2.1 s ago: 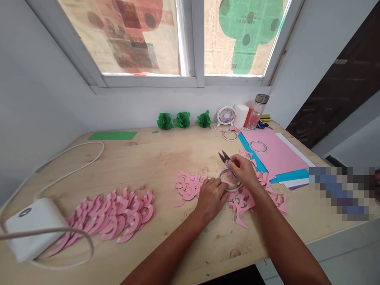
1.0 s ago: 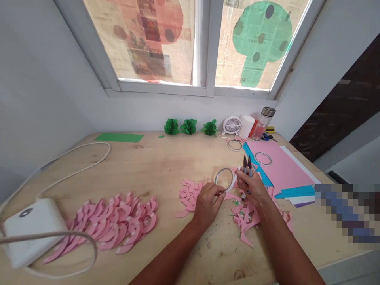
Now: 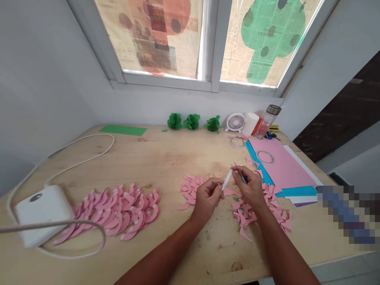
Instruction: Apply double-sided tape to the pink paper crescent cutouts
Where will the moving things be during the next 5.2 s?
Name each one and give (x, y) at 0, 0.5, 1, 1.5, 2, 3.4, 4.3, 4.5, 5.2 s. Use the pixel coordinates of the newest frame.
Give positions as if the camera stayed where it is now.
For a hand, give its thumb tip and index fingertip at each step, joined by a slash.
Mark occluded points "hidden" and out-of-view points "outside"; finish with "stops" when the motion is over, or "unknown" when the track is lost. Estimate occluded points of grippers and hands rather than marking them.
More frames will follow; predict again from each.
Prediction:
thin roll of double-sided tape: (224, 184) (222, 183) (222, 182) (222, 183) (222, 184) (218, 188) (220, 191) stops
blue-handled thread snips: (240, 174) (235, 171) (233, 174) stops
left hand: (224, 185)/(225, 185) (221, 182)/(221, 182) stops
right hand: (234, 173)/(231, 173) (238, 170)/(233, 181) (236, 172)/(229, 183) (234, 173)/(227, 183) (234, 173)/(230, 185) stops

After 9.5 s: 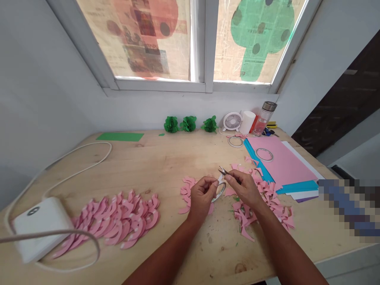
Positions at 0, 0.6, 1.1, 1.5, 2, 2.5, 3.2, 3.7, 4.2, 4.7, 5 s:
thin roll of double-sided tape: (218, 191) (218, 191) (217, 190) (217, 191) (217, 191) (213, 187) (213, 188) (214, 189) (215, 189) (218, 184) (239, 185)
blue-handled thread snips: (228, 174) (227, 176) (226, 178) (226, 177) (227, 177) (227, 177) (226, 178) (228, 178) (229, 177) (248, 166) (267, 160)
left hand: (219, 183)/(217, 185) (220, 183)/(217, 185) (220, 183)/(218, 185) (219, 182)/(217, 185) (220, 183)/(218, 185) (213, 179)/(212, 180) (214, 180)/(213, 180) (215, 180)/(213, 181) (216, 180)/(214, 181) (218, 182)/(219, 181) (242, 190)/(242, 183)
right hand: (225, 177)/(227, 184) (224, 179)/(224, 185) (223, 179)/(225, 186) (224, 179)/(225, 186) (225, 178)/(223, 185) (223, 180)/(222, 184) (223, 180)/(224, 187) (224, 180)/(225, 184) (225, 179)/(227, 182) (245, 166)/(244, 170) (264, 163)/(262, 169)

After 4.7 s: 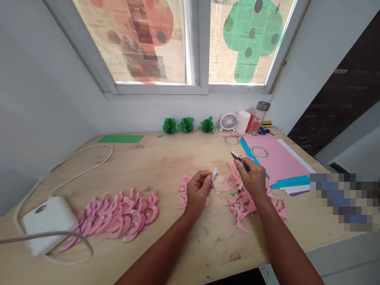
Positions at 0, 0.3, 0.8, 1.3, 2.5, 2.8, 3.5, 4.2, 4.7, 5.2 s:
thin roll of double-sided tape: (213, 179) (231, 179) (235, 178) hidden (233, 177) stops
blue-handled thread snips: (240, 162) (257, 156) (256, 165) (221, 175) (214, 186) (215, 186) (215, 186) (216, 184) (231, 176) (234, 178)
left hand: (212, 177)/(213, 176) (235, 184)/(235, 178) (245, 184)/(247, 174) (202, 177)/(203, 173) (203, 182)/(205, 181) (203, 182)/(205, 182) (203, 182)/(205, 181) (202, 179)/(202, 180) stops
right hand: (237, 162)/(238, 166) (253, 158)/(253, 164) (251, 167)/(250, 169) (218, 177)/(223, 174) (211, 189)/(216, 184) (211, 189)/(217, 185) (211, 188)/(217, 185) (213, 186)/(219, 183) (228, 178)/(232, 175) (231, 181)/(234, 176)

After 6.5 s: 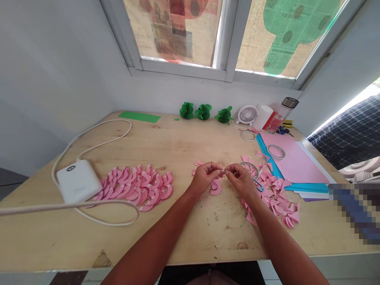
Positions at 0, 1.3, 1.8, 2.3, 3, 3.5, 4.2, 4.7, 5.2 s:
small pink paper crescent cutout: hidden hidden hidden hidden (193, 161) (209, 166) (216, 169) stops
left hand: (223, 172)/(223, 171) (201, 169)/(206, 161) (194, 167)/(199, 158) (196, 168)/(201, 160) (193, 164)/(197, 154) (214, 169)/(212, 157) (217, 171)/(212, 161) (216, 172)/(210, 161) (211, 169)/(205, 156)
right hand: (226, 172)/(224, 174) (232, 171)/(229, 168) (230, 173)/(227, 170) (229, 173)/(227, 171) (229, 174)/(226, 171) (222, 171)/(222, 163) (219, 172)/(224, 161) (219, 172)/(224, 160) (220, 171)/(218, 169)

